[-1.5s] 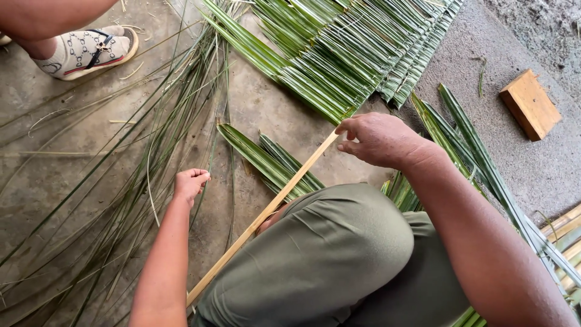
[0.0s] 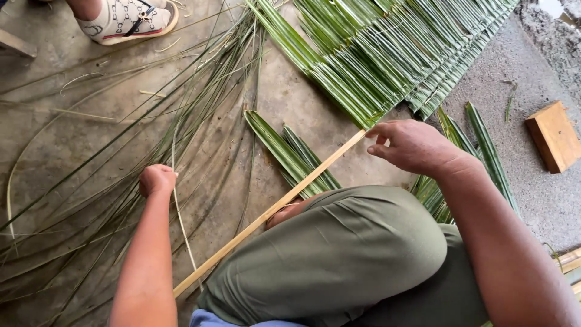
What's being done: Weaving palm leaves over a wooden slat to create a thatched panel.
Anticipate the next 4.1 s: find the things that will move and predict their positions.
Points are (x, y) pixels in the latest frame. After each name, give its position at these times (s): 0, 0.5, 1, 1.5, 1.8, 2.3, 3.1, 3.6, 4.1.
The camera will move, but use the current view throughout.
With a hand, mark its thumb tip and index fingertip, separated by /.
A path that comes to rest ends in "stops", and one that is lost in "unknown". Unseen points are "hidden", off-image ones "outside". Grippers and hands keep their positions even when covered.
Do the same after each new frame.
thin pale leaf strip: (176, 202) (168, 170) (193, 108) (103, 246) (71, 295) hidden hidden hidden hidden
thin green leaf strip: hidden hidden hidden hidden hidden hidden (199, 89) (183, 102) (186, 100)
left hand: (174, 176)/(172, 171) (159, 125)/(155, 126) (168, 116)/(174, 109) (160, 214)/(166, 216) (159, 160)/(160, 158) (164, 126)/(163, 123) (183, 129)/(182, 127) (173, 136)/(165, 134) (175, 134)/(173, 132)

